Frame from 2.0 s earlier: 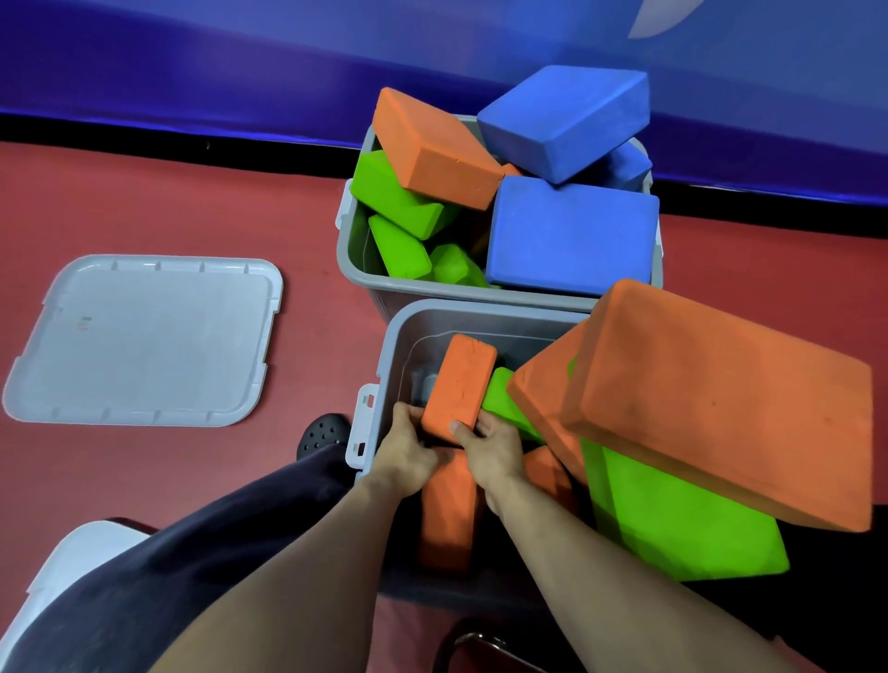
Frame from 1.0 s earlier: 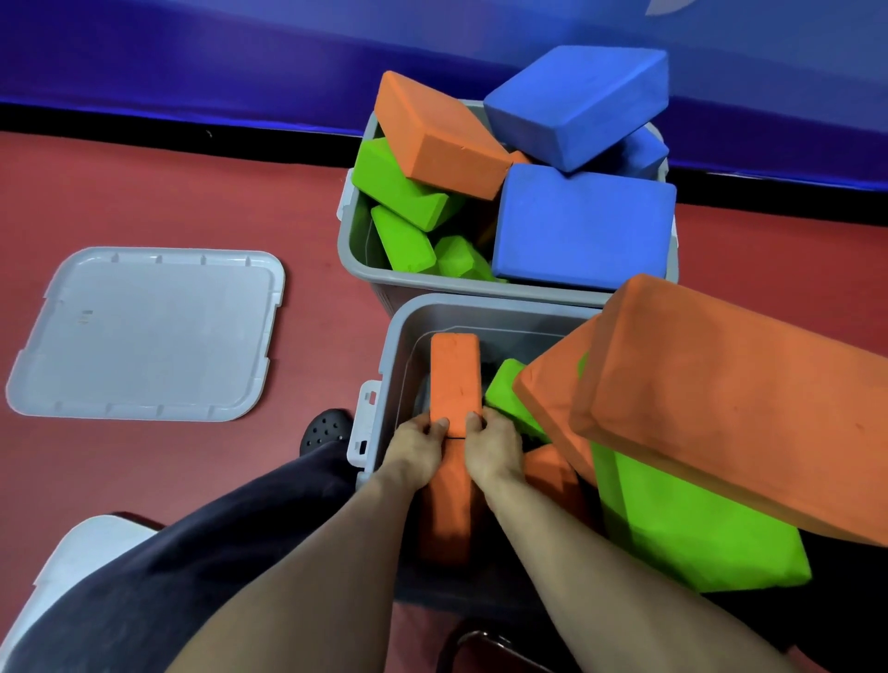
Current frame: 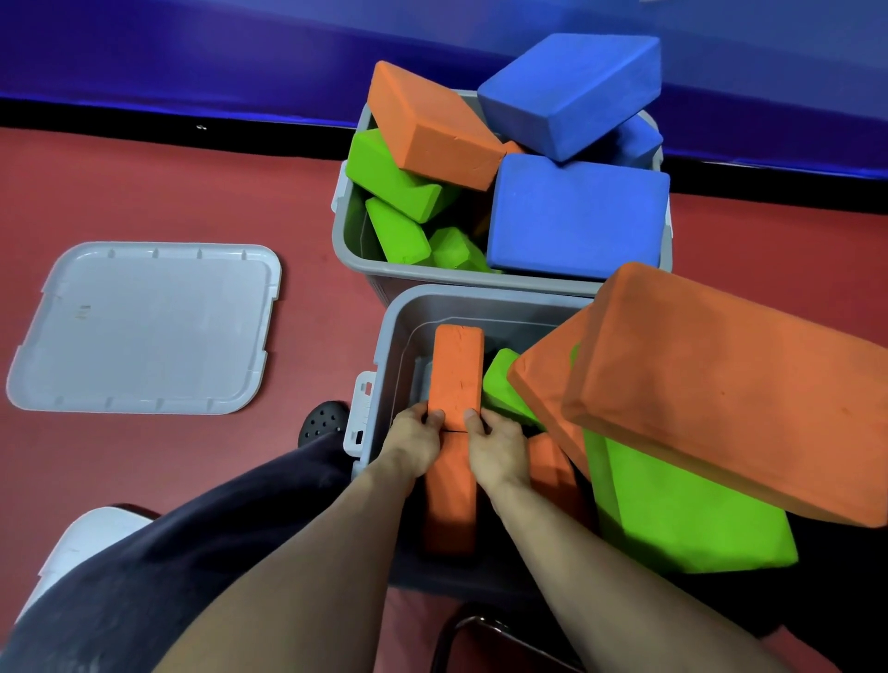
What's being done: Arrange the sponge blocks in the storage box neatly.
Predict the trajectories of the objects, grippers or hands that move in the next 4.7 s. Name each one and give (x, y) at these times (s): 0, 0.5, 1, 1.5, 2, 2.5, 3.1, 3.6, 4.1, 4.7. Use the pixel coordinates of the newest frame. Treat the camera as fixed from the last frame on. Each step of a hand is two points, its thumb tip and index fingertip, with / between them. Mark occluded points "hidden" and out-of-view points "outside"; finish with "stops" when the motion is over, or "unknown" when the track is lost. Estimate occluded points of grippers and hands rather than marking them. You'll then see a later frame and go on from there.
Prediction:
orange sponge block: (457, 376) (459, 371) (456, 371) (456, 372) outside stops
orange sponge block: (735, 391) (735, 391) (735, 391) (735, 391) (735, 391) (725, 390) (606, 308) (398, 321) (430, 432) (420, 415)
green sponge block: (683, 500) (683, 500) (683, 500) (683, 500) (683, 500) (683, 500) (683, 500) (677, 450) (673, 443) (671, 445)
left hand: (436, 411)/(443, 407) (440, 405)/(444, 399) (437, 409)/(443, 402) (442, 405)/(439, 401) (534, 323)/(519, 299) (606, 396)/(572, 400) (533, 312)/(519, 326) (335, 299)/(275, 342) (422, 334)/(359, 323) (464, 385)/(383, 335)
right hand: (468, 411)/(458, 417) (462, 412)/(457, 411) (459, 412)/(453, 414) (459, 413)/(458, 407) (516, 425)/(508, 388) (738, 449)/(770, 355) (658, 405)/(754, 308) (651, 433)/(712, 364) (655, 428)/(716, 372) (660, 436)/(731, 384)

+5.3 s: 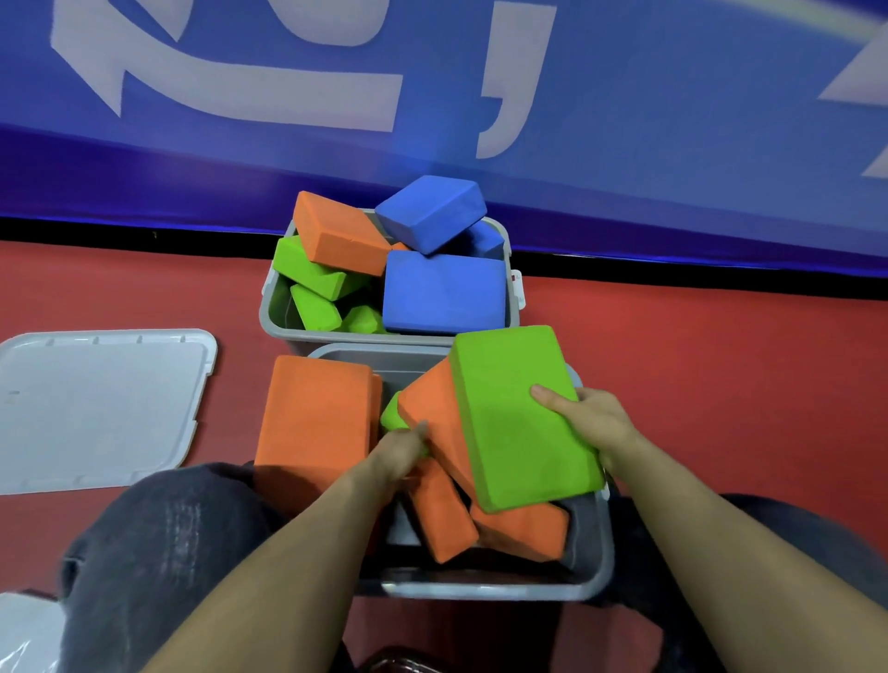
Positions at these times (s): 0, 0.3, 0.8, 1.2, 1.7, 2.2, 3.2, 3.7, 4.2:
green sponge block: (524, 415) (492, 425) (541, 407) (547, 411) (558, 409) stops
orange sponge block: (436, 416) (415, 407) (489, 352) (485, 368) stops
green sponge block: (393, 413) (393, 413) (393, 413) (393, 413) (409, 421) (413, 428) (400, 420) stops
orange sponge block: (441, 511) (441, 511) (441, 511) (441, 511) (441, 511) (441, 511) (441, 511) (424, 515) (424, 506)
left hand: (427, 420)/(427, 443) (418, 387)/(431, 414) (494, 365)/(506, 384) (459, 385)/(466, 389) (388, 409)/(365, 347) (375, 436)/(360, 350) (373, 437)/(362, 353) (375, 437)/(360, 351) (346, 405)/(263, 351)
right hand: (534, 399)/(542, 408) (498, 392)/(509, 394) (558, 390)/(590, 402) (529, 376)/(567, 347) (397, 432)/(420, 394) (388, 438)/(417, 404) (385, 402)/(407, 417) (387, 447)/(411, 447) (417, 474)/(428, 473)

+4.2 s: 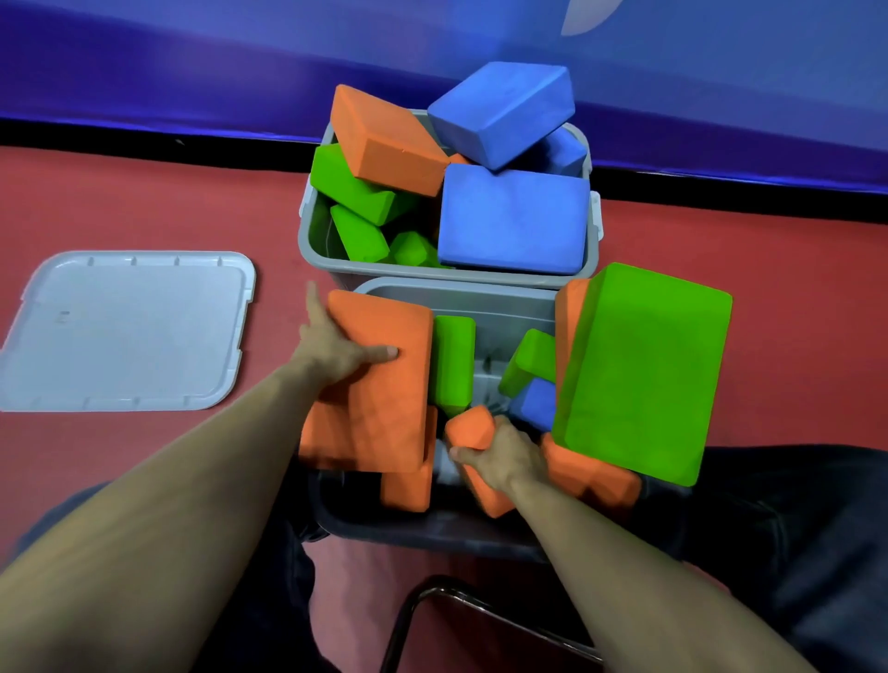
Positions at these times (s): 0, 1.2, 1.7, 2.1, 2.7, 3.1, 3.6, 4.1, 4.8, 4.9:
orange sponge block: (369, 382) (369, 382) (360, 372) (367, 374) (425, 322) (454, 276) (480, 316) (517, 446) (533, 502) (538, 498)
orange sponge block: (480, 459) (459, 464) (444, 461) stops
left hand: (402, 353)/(306, 286) (392, 337)/(347, 349) (378, 326)/(333, 338) (391, 328)/(348, 341) (404, 275)/(393, 285) (429, 289)/(424, 305) (396, 311)/(389, 336) (483, 358)/(492, 373) (513, 398)/(510, 438) (517, 400)/(510, 439)
right hand: (475, 428)/(485, 425) (439, 437)/(471, 432) (432, 429)/(454, 430) (448, 431)/(473, 426) (452, 347)/(459, 342) (477, 316)/(507, 304) (486, 331)/(551, 315) (476, 384)/(521, 341) (521, 441)/(534, 424) (522, 440)/(535, 429)

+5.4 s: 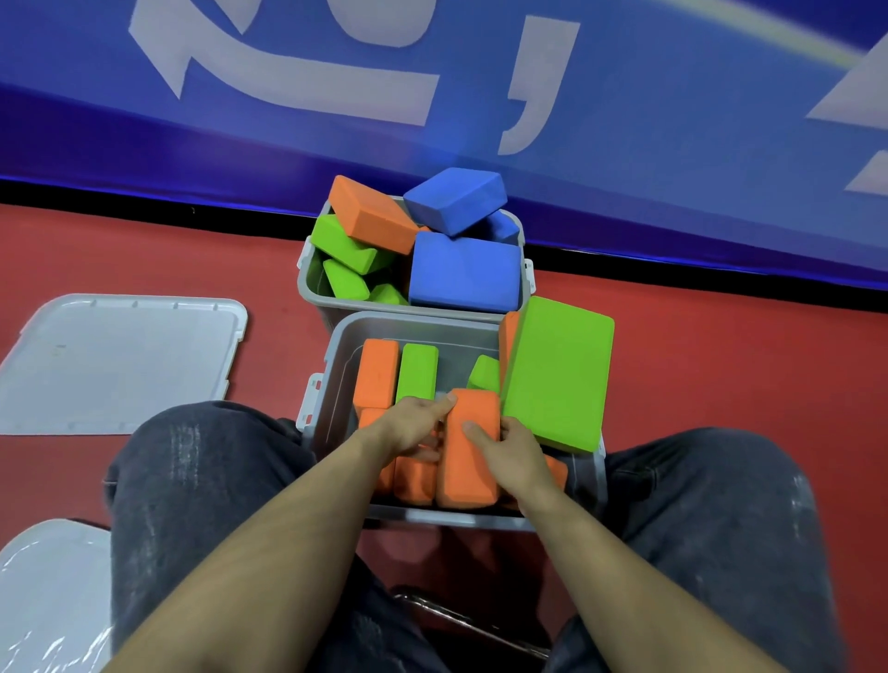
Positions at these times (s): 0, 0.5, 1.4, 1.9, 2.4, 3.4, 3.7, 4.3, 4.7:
orange sponge block: (380, 458) (375, 457) (375, 450) (379, 448) (378, 449) (382, 430) stops
orange sponge block: (469, 447) (464, 435) (458, 417) (458, 430) (456, 427) (496, 381) stops
green sponge block: (558, 373) (558, 373) (558, 373) (558, 373) (558, 373) (558, 373) (556, 375) (515, 319) (441, 302)
orange sponge block: (508, 340) (508, 340) (508, 340) (508, 340) (508, 340) (508, 340) (508, 340) (508, 340) (535, 365)
left hand: (457, 395)/(455, 422) (400, 401)/(376, 400) (398, 418)/(372, 390) (400, 416)/(382, 386) (400, 420)/(373, 398) (492, 378)/(469, 359) (532, 382)/(511, 391) (487, 331)/(480, 341) (410, 312)/(408, 321)
right hand: (459, 422)/(476, 429) (457, 432)/(463, 430) (449, 418)/(459, 430) (450, 433)/(477, 437) (450, 430)/(476, 429) (559, 358)/(569, 349) (561, 375)/(610, 357) (526, 340)/(559, 311) (528, 344)/(576, 346)

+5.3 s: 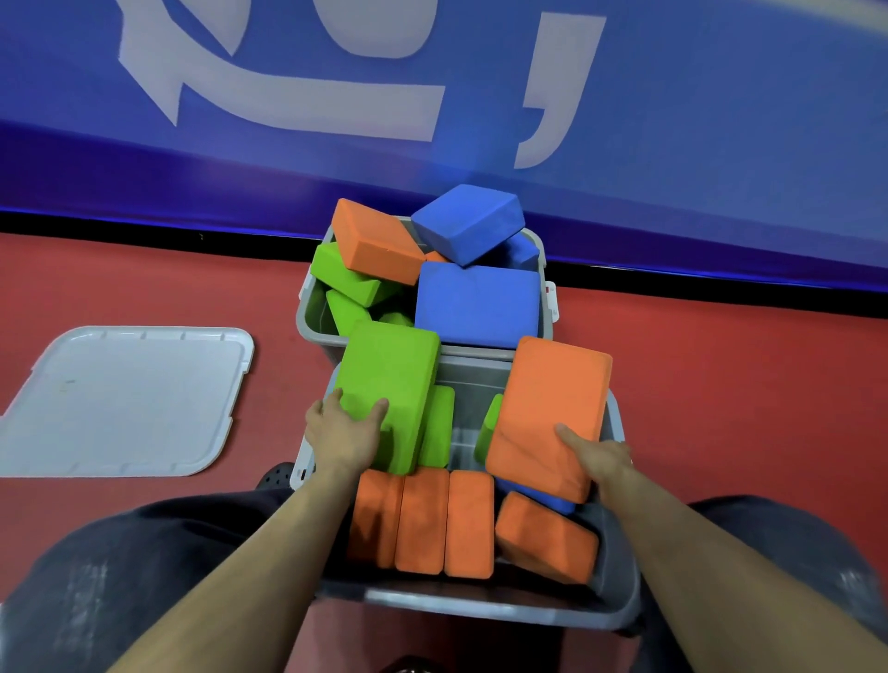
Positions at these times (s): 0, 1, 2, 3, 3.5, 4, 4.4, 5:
orange sponge block: (549, 418) (504, 559) stops
green sponge block: (490, 427) (490, 427) (526, 423) (510, 424) (510, 408) (527, 395) (503, 390) (490, 404)
left hand: (383, 400)/(338, 394) (487, 480)/(469, 493) (491, 476)/(498, 475) (473, 463)/(467, 460) (480, 454)/(475, 441) (503, 416)/(507, 398) (485, 377)/(490, 361) (476, 395)/(483, 381)
right hand: (548, 419)/(600, 451) (520, 524)/(521, 499) (502, 438)/(583, 427) (502, 437)/(528, 400) (494, 416)/(523, 391) (507, 393)/(546, 370) (499, 382)/(528, 376) (483, 381)/(508, 387)

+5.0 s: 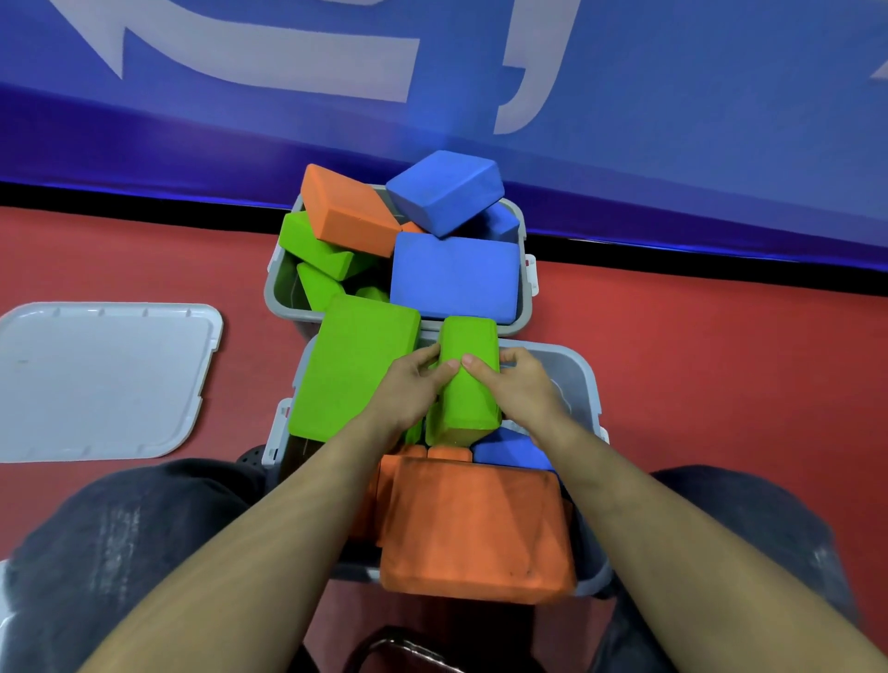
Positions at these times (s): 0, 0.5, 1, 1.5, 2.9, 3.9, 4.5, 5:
green sponge block: (466, 379) (453, 388) (443, 403) stops
blue sponge block: (512, 451) (512, 451) (512, 451) (512, 451) (495, 397) (486, 402) (489, 412) (489, 412)
left hand: (452, 370)/(459, 356) (443, 411)/(429, 374) (435, 429)/(434, 398) (461, 426)/(457, 402) (489, 454)/(473, 415) (483, 441)/(471, 409) (475, 474)/(450, 471) (454, 459)/(422, 458)
right hand: (460, 355)/(485, 361) (449, 391)/(455, 389) (443, 407)/(448, 402) (486, 436)/(504, 418) (479, 372)/(506, 405) (473, 384)/(494, 397) (506, 468)/(526, 475) (504, 454)/(530, 482)

